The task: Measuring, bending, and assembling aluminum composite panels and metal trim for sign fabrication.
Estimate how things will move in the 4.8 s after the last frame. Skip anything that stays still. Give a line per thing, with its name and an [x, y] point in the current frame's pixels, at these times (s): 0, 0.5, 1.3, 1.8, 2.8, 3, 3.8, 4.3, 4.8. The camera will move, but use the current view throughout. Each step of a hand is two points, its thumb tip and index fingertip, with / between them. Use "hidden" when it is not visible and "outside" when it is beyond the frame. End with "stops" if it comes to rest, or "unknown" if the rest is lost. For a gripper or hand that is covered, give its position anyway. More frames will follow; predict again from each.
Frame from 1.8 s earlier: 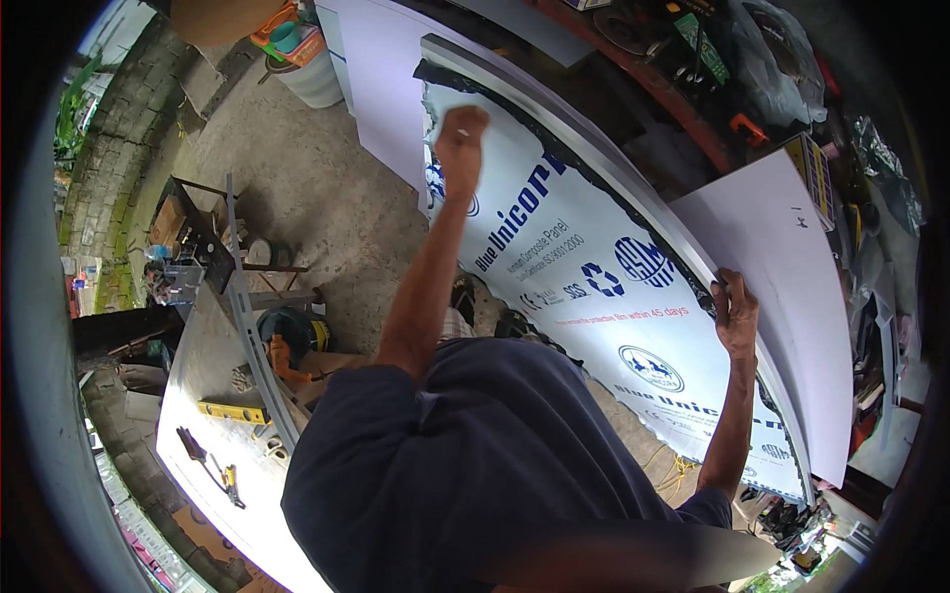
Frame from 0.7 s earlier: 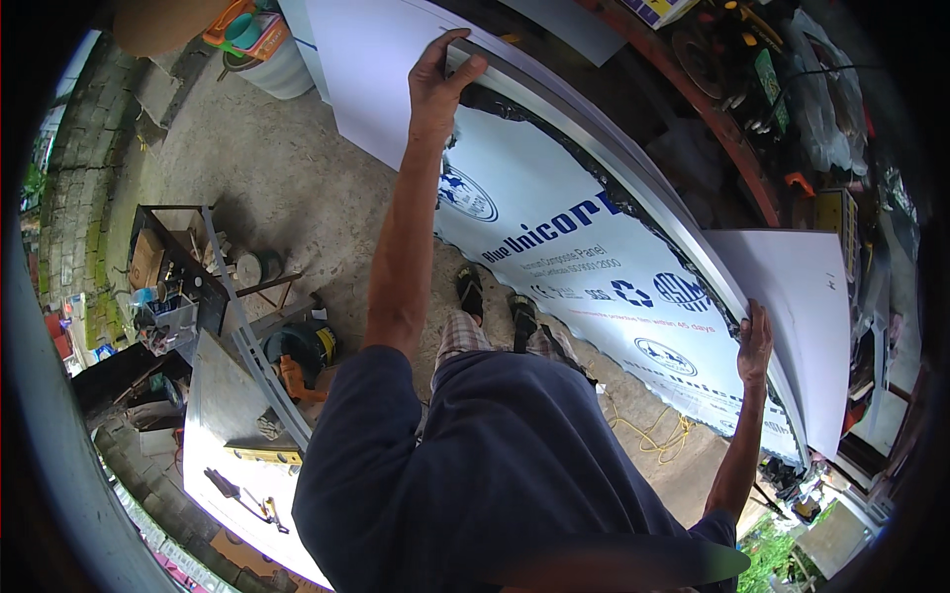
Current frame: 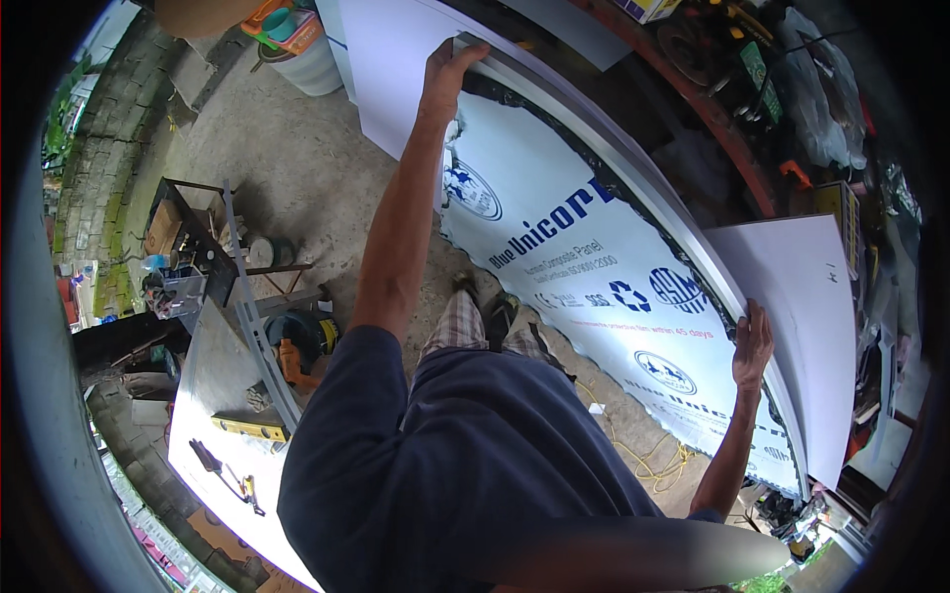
aluminum-framed composite panel with blue printed film: [635, 314] [605, 273] [546, 119] [569, 167] [626, 232] [614, 214] [566, 155] [515, 138] [513, 135]
yellow and black tin snips: hidden hidden hidden hidden [752, 37] [754, 37] [662, 38] [504, 37] [497, 52]
left hand: [482, 48]/[481, 39] [500, 64]/[502, 50] [503, 77]/[498, 73] [508, 85]/[506, 76] [495, 71]/[495, 69] [497, 76]/[498, 74] [506, 82]/[505, 78] [508, 88]/[512, 74] [504, 87]/[512, 74]
right hand: [746, 316]/[750, 301] [748, 338]/[763, 314] [484, 60]/[480, 34] [536, 14]/outside [764, 53]/[765, 28] [758, 56]/[760, 32] [687, 34]/[661, 50] [487, 51]/[516, 45] [497, 62]/[519, 56]

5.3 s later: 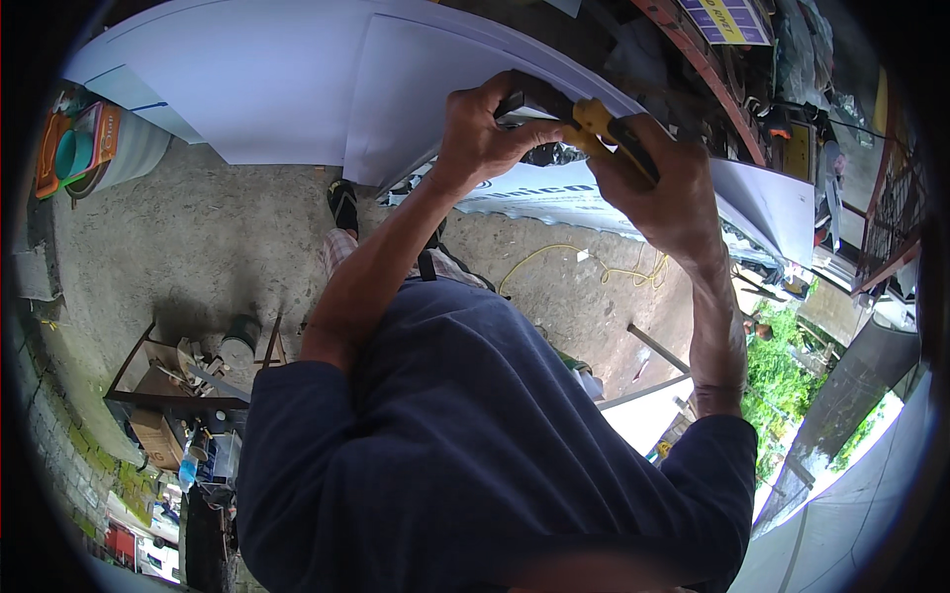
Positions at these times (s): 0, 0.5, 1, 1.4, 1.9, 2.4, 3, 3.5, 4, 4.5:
aluminum-framed composite panel with blue printed film: [612, 211] [617, 215] [624, 218] [644, 220] [659, 230] [672, 242] [689, 256] [688, 255] [684, 240] [697, 255]
yellow and black tin snips: [591, 123] [594, 117] [586, 115] [602, 100] [656, 99] [710, 167] [809, 174] [809, 130] hidden hidden
left hand: [570, 138]/[547, 96] [568, 132]/[546, 99] [566, 133]/[541, 98] [559, 130]/[537, 97] [559, 121]/[534, 80] [552, 123]/[524, 48] [537, 103]/[501, 38] [542, 106]/[464, 29] [523, 100]/[487, 34] [513, 90]/[482, 53]
right hand: [604, 159]/[617, 131] [601, 151]/[615, 120] [602, 149]/[617, 124] [607, 135]/[626, 108] [647, 134]/[658, 101] [702, 194]/[697, 171] [812, 196]/[811, 167] [806, 112]/[813, 100] [763, 53]/[771, 35] [693, 198]/[706, 183]

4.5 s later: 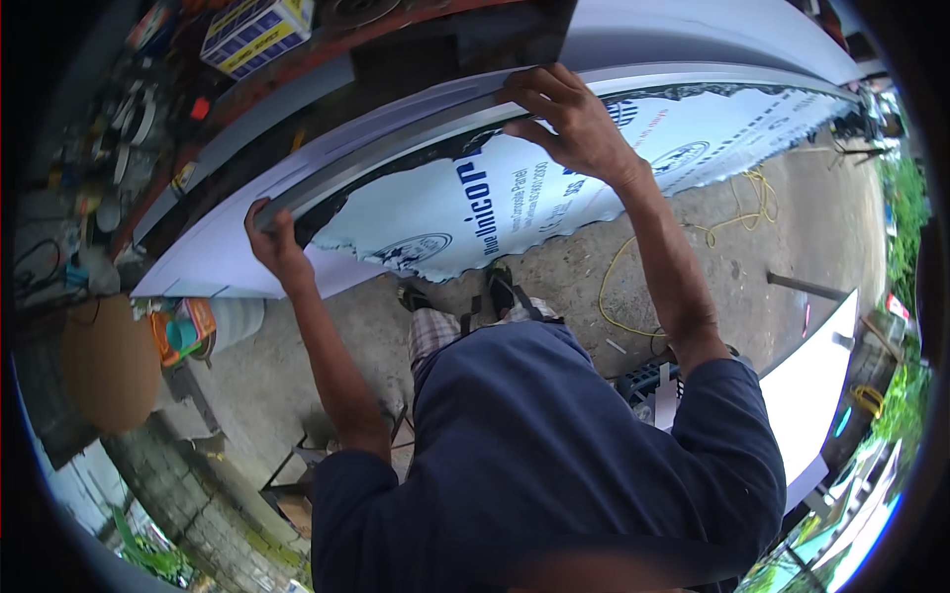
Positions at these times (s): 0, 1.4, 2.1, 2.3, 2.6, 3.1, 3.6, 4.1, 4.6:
aluminum-framed composite panel with blue printed film: [616, 163] [638, 173] [648, 170] [651, 170] [645, 171] stops
left hand: [283, 207]/[266, 200] [430, 125]/[413, 102] [423, 128]/[413, 102] [426, 128]/[419, 94] [453, 122]/[443, 83] [484, 113]/[469, 89] [475, 110]/[460, 84] stops
right hand: [508, 117]/[504, 89] [492, 86]/[490, 75] [580, 217]/[585, 204] [577, 279]/[578, 275] [574, 330]/[577, 331] [566, 336]/[567, 336] stops

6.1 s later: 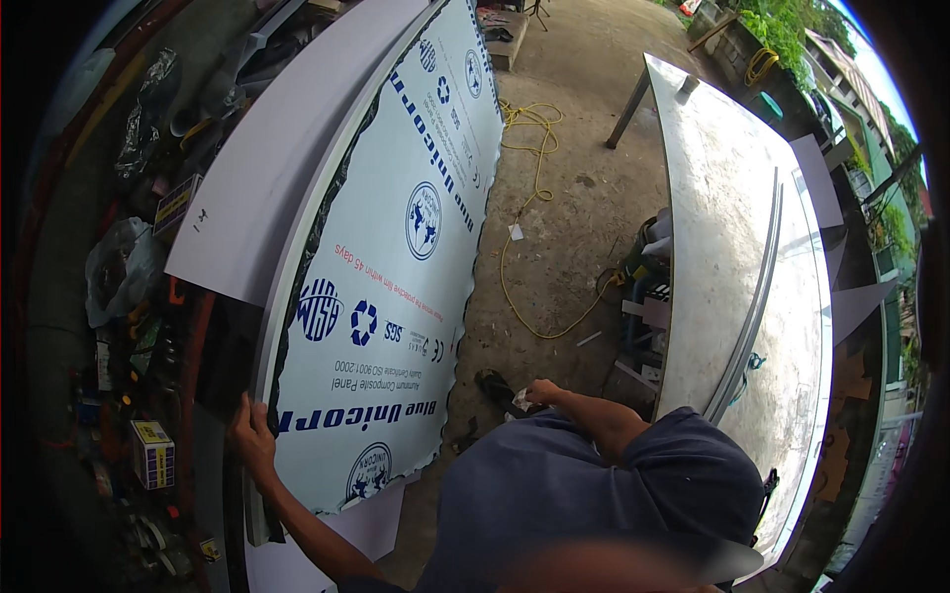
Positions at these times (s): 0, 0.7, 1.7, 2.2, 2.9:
aluminum-framed composite panel with blue printed film: [386, 270] [387, 284] [426, 229] stops
left hand: [256, 404]/[245, 395] [253, 403]/[241, 394] [262, 340]/[234, 324] [470, 290]/[463, 287] [471, 309]/[476, 299]
right hand: [527, 401]/[527, 399] [525, 400]/[525, 397] [546, 379]/[546, 379] [556, 389]/[556, 390] [533, 419]/[531, 421]

